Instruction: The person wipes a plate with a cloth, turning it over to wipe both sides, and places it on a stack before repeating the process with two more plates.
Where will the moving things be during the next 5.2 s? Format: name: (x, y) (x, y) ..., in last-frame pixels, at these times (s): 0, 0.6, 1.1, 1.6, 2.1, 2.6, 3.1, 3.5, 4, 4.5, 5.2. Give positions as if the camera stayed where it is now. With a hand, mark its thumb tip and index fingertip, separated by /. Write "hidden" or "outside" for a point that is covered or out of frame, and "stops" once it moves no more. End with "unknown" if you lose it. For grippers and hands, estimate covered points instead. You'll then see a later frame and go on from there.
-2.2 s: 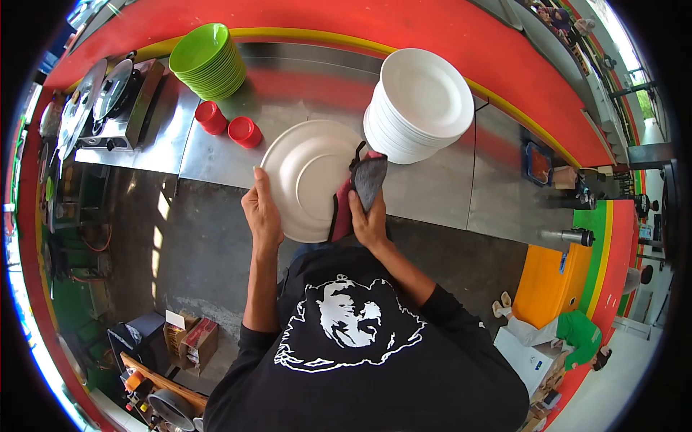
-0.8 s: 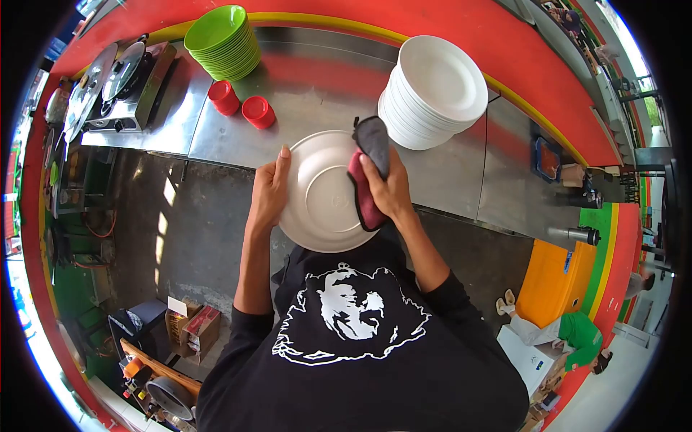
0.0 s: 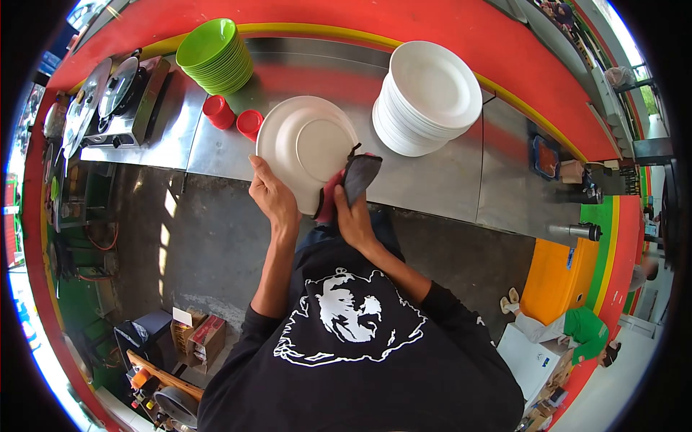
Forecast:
white plate: (309, 153) (335, 185) (339, 184) (341, 193) (384, 165) (435, 111) (434, 93) (430, 86) stops
gray and pink cloth: (351, 181) (335, 152) (335, 157) (378, 172) (466, 163) (503, 107) (494, 82) (484, 74) (495, 106) (465, 121) (461, 121)
left hand: (250, 157)/(285, 159) (306, 160)/(314, 186) (304, 160)/(311, 183) (262, 186)/(270, 205) (332, 151)/(331, 122) (411, 84)/(396, 68) (416, 74)/(398, 61) (414, 76)/(393, 63) (415, 81)/(392, 68) (411, 91)/(392, 81) (407, 104)/(391, 91)
right hand: (336, 187)/(347, 167) (330, 151)/(347, 120) (333, 162)/(345, 124) (389, 165)/(363, 161) (456, 155)/(455, 149) (501, 101)/(494, 95) (493, 82)/(490, 78) (482, 76)/(484, 73) (499, 100)/(496, 97) (474, 104)/(456, 104) (467, 110)/(453, 109)

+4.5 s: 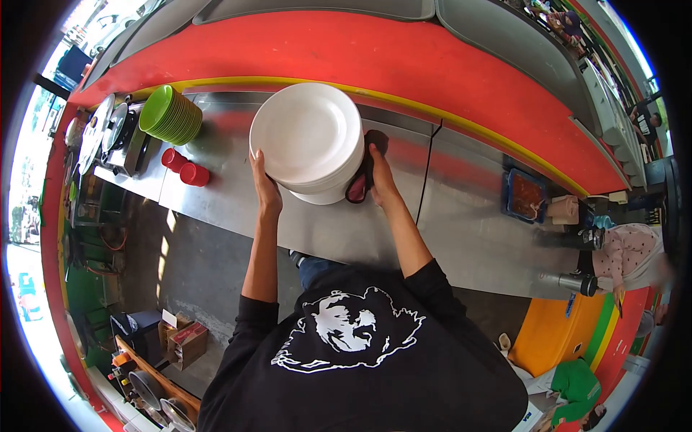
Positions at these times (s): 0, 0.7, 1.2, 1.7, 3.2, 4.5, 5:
white plate: (305, 134) (305, 134) (305, 134) (305, 135) (273, 123) (258, 119) (258, 119)
gray and pink cloth: (368, 165) (367, 165) (383, 180) (363, 182) (320, 179) (362, 210) (427, 240)
stack of white plates: (310, 150) (310, 150) (310, 150) (313, 146) (282, 137) (273, 137) (273, 137)
left hand: (258, 152)/(260, 139) (254, 166)/(262, 149) (273, 175)/(276, 169) (277, 163)/(286, 159) (253, 140)/(268, 141) (297, 200)/(303, 202) (423, 233)/(416, 228)
right hand: (372, 144)/(364, 145) (368, 152)/(362, 151) (386, 169)/(385, 167) (367, 161)/(366, 163) (330, 149)/(333, 150) (374, 198)/(361, 204) (431, 235)/(422, 233)

